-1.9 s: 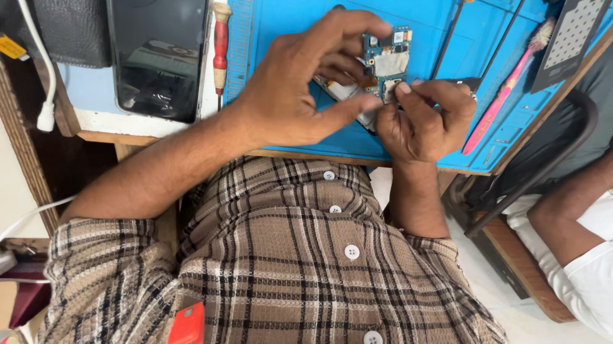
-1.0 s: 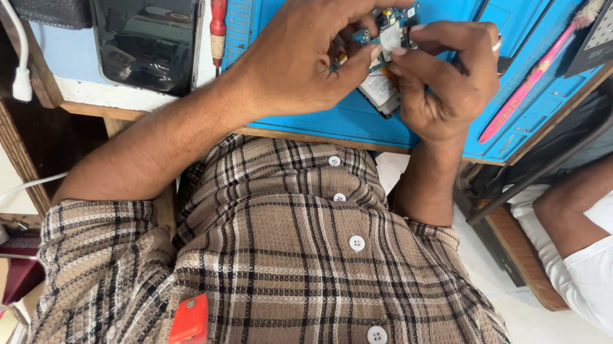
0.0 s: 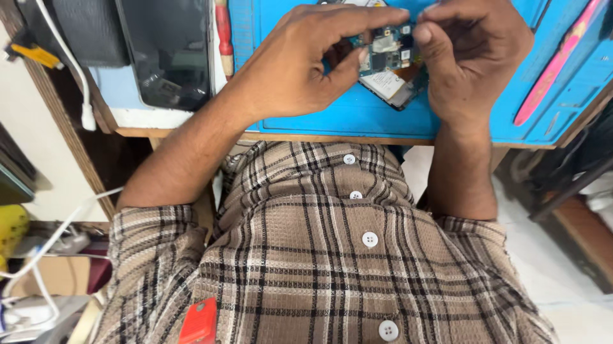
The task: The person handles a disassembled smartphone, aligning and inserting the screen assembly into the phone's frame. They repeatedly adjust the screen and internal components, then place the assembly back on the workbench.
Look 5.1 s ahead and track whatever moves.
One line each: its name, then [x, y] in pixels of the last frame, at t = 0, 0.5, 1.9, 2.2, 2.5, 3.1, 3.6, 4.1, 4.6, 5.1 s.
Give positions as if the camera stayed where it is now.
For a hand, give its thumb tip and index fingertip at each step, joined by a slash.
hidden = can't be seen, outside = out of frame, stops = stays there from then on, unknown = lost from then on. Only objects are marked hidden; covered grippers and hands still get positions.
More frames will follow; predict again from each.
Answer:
small teal circuit board: [385, 47] [383, 30] [397, 29] [399, 29] [398, 31] [411, 32] [386, 67] [377, 39] [377, 42] [382, 50]
opened phone body with battery: [383, 75] [383, 75] [383, 75] [383, 75] [383, 75] [383, 75] [360, 45] [367, 35] [375, 42] [376, 45]
dark blue phone midframe: [536, 13] [536, 13] [536, 13] [536, 13] [536, 13] [536, 13] [536, 13] [536, 13] outside outside
left hand: [354, 53]/[395, 15] [365, 56]/outside [380, 32]/[388, 15] [379, 29]/[389, 9] [381, 32]/outside [362, 40]/outside [322, 69]/outside [335, 72]/[349, 5] [334, 81]/[351, 10] [344, 92]/[333, 3]
right hand: [419, 25]/[437, 13] [413, 37]/[423, 24] [427, 33]/[436, 25] [431, 28]/[441, 19] [429, 23]/[439, 11] [386, 74]/outside [366, 101]/[404, 40] [371, 80]/[408, 11] [440, 36]/outside [471, 40]/outside

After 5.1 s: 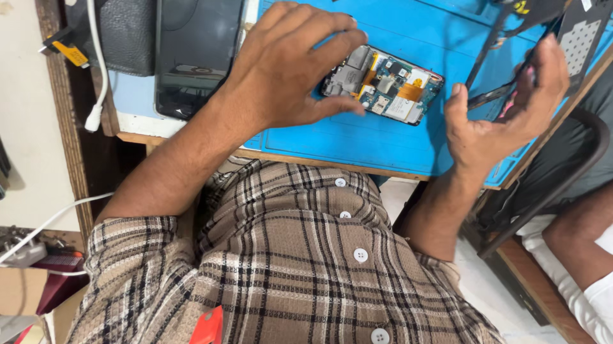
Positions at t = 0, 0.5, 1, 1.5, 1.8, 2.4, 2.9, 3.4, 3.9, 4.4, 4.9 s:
dark blue phone midframe: [517, 50] [439, 9] [444, 24] [496, 26] [472, 28] [453, 33] [434, 23] [410, 13] [409, 27] [436, 8] [448, 29]
left hand: [353, 114]/[356, 41] [309, 24]/outside [316, 26]/[332, 10] [314, 27]/[331, 7] [314, 25]/[332, 7] [318, 24]/[335, 5] [323, 28]/[337, 9] [340, 36]/[345, 1] [347, 36]/[352, 3] [337, 19]/outside [339, 27]/outside
right hand: [455, 84]/[538, 44] [431, 59]/outside [460, 74]/[477, 1] [553, 69]/outside [531, 67]/outside [511, 74]/outside [419, 81]/[499, 5] [438, 60]/[432, 56] [441, 66]/[432, 63] [439, 63]/[463, 58] [517, 95]/[484, 47]

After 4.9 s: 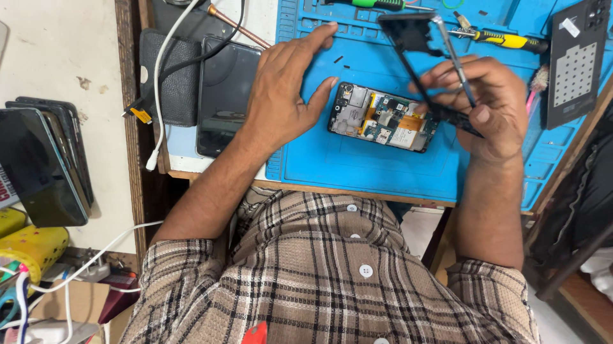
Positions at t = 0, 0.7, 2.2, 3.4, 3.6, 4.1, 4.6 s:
dark blue phone midframe: [433, 69] [396, 61] [348, 16] [387, 20] [387, 21] [399, 34] [409, 40]
left hand: [334, 79]/[332, 23] [332, 70]/[326, 11] [302, 42]/[293, 38] [324, 70]/[317, 55] [324, 70]/[315, 55] [322, 72]/[318, 57] [325, 75]/[322, 59]
right hand: [481, 113]/[452, 79] [450, 92]/[420, 61] [381, 71]/[388, 64] [376, 56]/[375, 52] [398, 44]/[393, 39] [413, 46]/[413, 45] [423, 48]/[423, 46]

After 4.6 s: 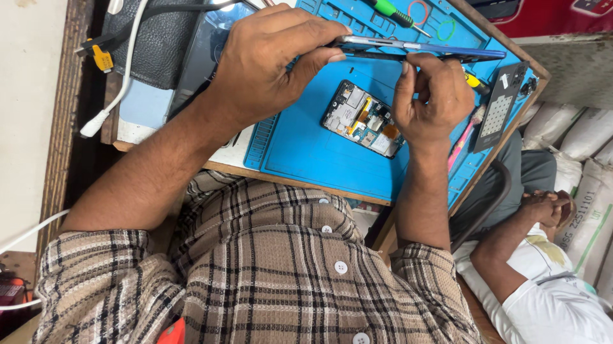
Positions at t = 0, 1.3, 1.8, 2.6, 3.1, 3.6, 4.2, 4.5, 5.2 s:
dark blue phone midframe: [417, 49] [387, 59] [393, 61] [394, 64] [390, 65] [384, 90] [376, 89] stops
left hand: [339, 58]/[338, 39] [330, 22]/[339, 40] [330, 23]/[348, 19] [339, 32]/[352, 15] [337, 30]/[346, 13] [354, 86]/[361, 39] [352, 94]/[362, 43] [352, 94]/[361, 46] [354, 97]/[361, 39]
right hand: [410, 59]/[414, 57] [465, 93]/[467, 90] [470, 79]/[462, 83] [464, 88]/[463, 85] [458, 90]/[455, 89] [392, 66]/[398, 65] [365, 59]/[372, 55] stops

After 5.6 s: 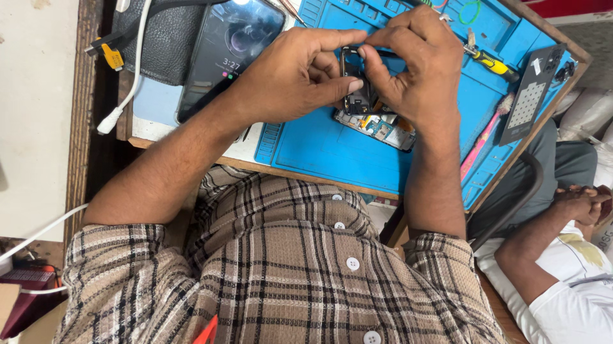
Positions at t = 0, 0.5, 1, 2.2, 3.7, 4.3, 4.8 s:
dark blue phone midframe: [378, 82] [388, 80] [402, 31] [380, 22] [393, 29] stops
left hand: [354, 86]/[365, 32] [355, 71]/[360, 28] [331, 15]/[336, 14] [311, 7]/[323, 17] [334, 20]/outside [333, 20]/outside [333, 22]/outside
right hand: [362, 48]/[376, 44] [437, 32]/[444, 29] [485, 26]/[487, 29] [382, 65]/[388, 64] [501, 57]/[509, 46] [512, 57]/[517, 45] [510, 56]/[515, 46]

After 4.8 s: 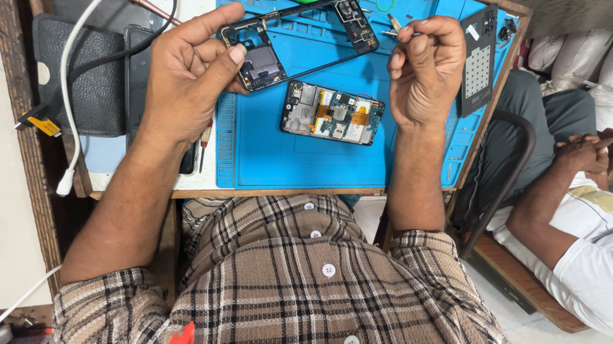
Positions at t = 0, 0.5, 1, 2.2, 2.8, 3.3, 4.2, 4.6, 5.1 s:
dark blue phone midframe: [300, 42] [304, 45] [303, 55] [298, 85] [304, 86] [307, 78] [316, 81] [309, 82] [308, 86]
left hand: [241, 52]/[241, 9] [244, 55]/[245, 11] [246, 61]/[249, 15] [273, 90]/[281, 42] [272, 83]/[276, 37] [278, 86]/[281, 38] [278, 85]/[281, 41] [276, 88]/[279, 44] [276, 89]/[279, 47]
right hand: [422, 40]/[425, 30] [415, 43]/[418, 33] [416, 55]/[421, 40] [284, 56]/[286, 42] [290, 50]/[291, 42] [289, 51]/[294, 44] [304, 54]/[302, 46] [301, 58]/[298, 50] [293, 60]/[293, 54]

